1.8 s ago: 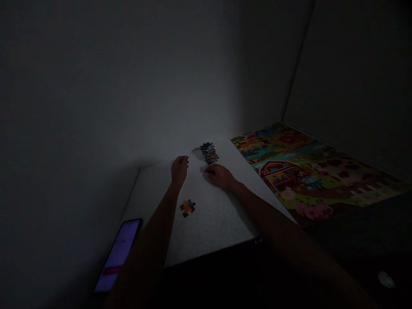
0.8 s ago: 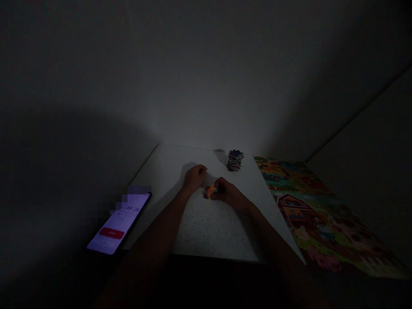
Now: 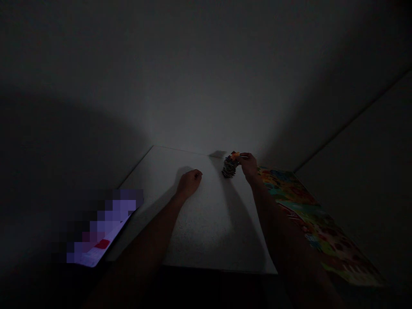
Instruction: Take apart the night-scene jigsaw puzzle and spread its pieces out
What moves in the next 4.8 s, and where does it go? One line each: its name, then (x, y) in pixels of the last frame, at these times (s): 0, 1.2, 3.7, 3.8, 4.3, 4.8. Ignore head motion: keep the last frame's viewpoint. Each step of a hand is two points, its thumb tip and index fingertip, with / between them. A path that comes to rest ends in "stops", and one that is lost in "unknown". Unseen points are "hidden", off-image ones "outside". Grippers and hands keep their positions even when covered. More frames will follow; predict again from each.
orange and blue jigsaw piece: (235, 156) (232, 160) (207, 169) (207, 169) (208, 171) (212, 169)
bunch of night-scene jigsaw pieces: (230, 167) (230, 167) (206, 179) stops
left hand: (199, 175)/(203, 175) (199, 175)/(203, 175) (201, 166)/(207, 168) (202, 166)/(208, 168) (201, 164)/(208, 171) (206, 168)/(209, 168)
right hand: (235, 155)/(240, 155) (236, 159)/(232, 162) (208, 170)/(207, 166) (208, 171)/(212, 163) (204, 174)/(205, 166) (210, 170)/(212, 163)

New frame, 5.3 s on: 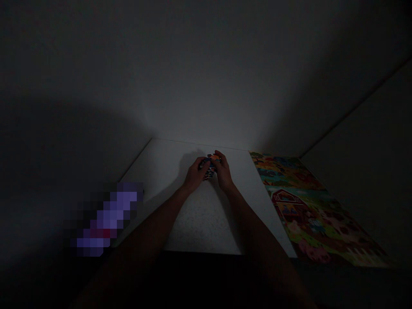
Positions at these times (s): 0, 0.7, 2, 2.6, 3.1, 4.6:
bunch of night-scene jigsaw pieces: (209, 167) (210, 168) (214, 172) (215, 172) (214, 175) (206, 174)
left hand: (209, 162)/(208, 160) (211, 164)/(211, 161) (217, 172)/(214, 161) (216, 177)/(215, 160) (205, 167)/(206, 163) (209, 177)/(213, 170)
right hand: (212, 159)/(214, 152) (213, 158)/(215, 152) (221, 157)/(222, 155) (222, 156)/(225, 154) (227, 161)/(230, 158) (210, 208)/(216, 188)

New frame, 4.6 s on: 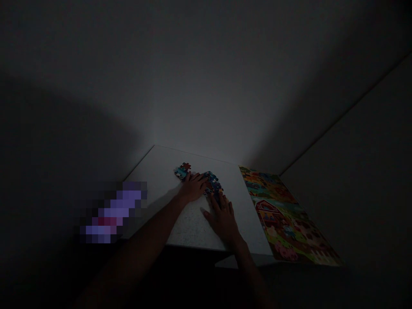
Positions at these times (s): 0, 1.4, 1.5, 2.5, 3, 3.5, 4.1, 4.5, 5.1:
bunch of night-scene jigsaw pieces: (203, 181) (201, 184) (201, 183) (205, 185) (200, 188) (196, 187) (196, 185) (200, 190) (196, 186)
left hand: (205, 184)/(209, 179) (195, 196)/(197, 192) (195, 199)/(196, 195) (191, 203)/(193, 190) (198, 202)/(192, 190) (200, 205)/(196, 193) (195, 203)/(198, 198) (199, 178)/(197, 171) (198, 183)/(194, 173)
right hand: (205, 211)/(210, 194) (201, 195)/(205, 184) (200, 196)/(203, 185) (201, 207)/(207, 193) (211, 200)/(220, 188) (198, 168)/(203, 165) (195, 176)/(199, 170) (198, 207)/(203, 192) (205, 178)/(209, 171)

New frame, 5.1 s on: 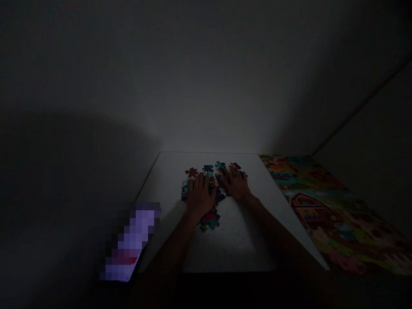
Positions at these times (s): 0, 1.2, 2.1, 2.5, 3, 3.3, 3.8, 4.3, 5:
bunch of night-scene jigsaw pieces: (213, 190) (212, 193) (217, 193) (217, 192) (216, 187) (215, 187) (216, 188) (219, 188) (223, 183)
left hand: (214, 188)/(208, 176) (220, 201)/(215, 188) (245, 174)/(235, 163) (248, 188)/(246, 176) (226, 206)/(222, 190) (214, 188)/(209, 177) (214, 173)/(203, 164) (219, 169)/(205, 160) (244, 186)/(233, 174)
right hand: (221, 178)/(224, 169) (221, 176)/(225, 167) (215, 210)/(226, 185) (253, 186)/(251, 176) (241, 182)/(244, 173) (248, 192)/(254, 182) (239, 221)/(251, 201) (221, 235)/(231, 209) (204, 230)/(213, 201)

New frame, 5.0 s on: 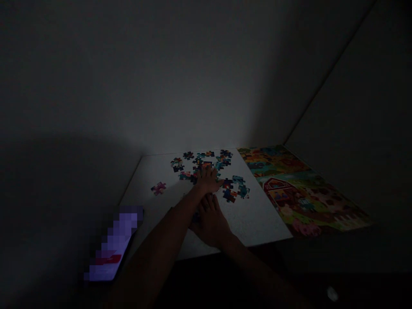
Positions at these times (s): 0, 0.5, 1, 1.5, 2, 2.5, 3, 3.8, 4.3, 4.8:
bunch of night-scene jigsaw pieces: (203, 179) (201, 183) (198, 179) (195, 178) (193, 180) (195, 181) (196, 183) stops
left hand: (223, 179)/(214, 169) (192, 189)/(189, 178) (209, 209)/(204, 192) (215, 212)/(210, 194) (198, 205)/(194, 191) (186, 198)/(175, 186) (189, 185)/(176, 176) (195, 183)/(189, 174) (189, 179)/(188, 174) (206, 178)/(199, 169)
right hand: (185, 222)/(193, 196) (197, 211)/(204, 193) (206, 185)/(212, 171) (190, 179)/(190, 169) (204, 168)/(207, 156) unknown

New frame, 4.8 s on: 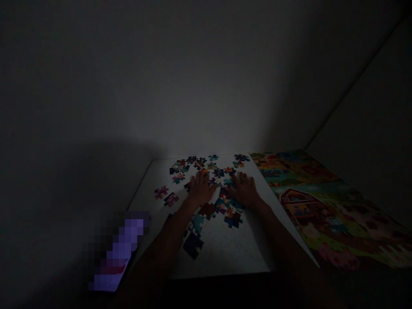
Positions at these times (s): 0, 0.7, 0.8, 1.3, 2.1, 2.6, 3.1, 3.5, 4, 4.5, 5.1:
left hand: (215, 185)/(207, 175) (190, 229)/(187, 212) (191, 229)/(187, 211) (203, 211)/(196, 196) (203, 205)/(208, 200) (209, 207)/(208, 195) (206, 205)/(207, 195) (204, 205)/(205, 194) stops
right hand: (225, 188)/(233, 175) (227, 186)/(232, 175) (228, 187)/(232, 176) (235, 187)/(241, 179) (214, 188)/(218, 176) (234, 163)/(236, 157) (241, 176)/(242, 169) (240, 177)/(240, 175) (241, 178)/(241, 177) stops

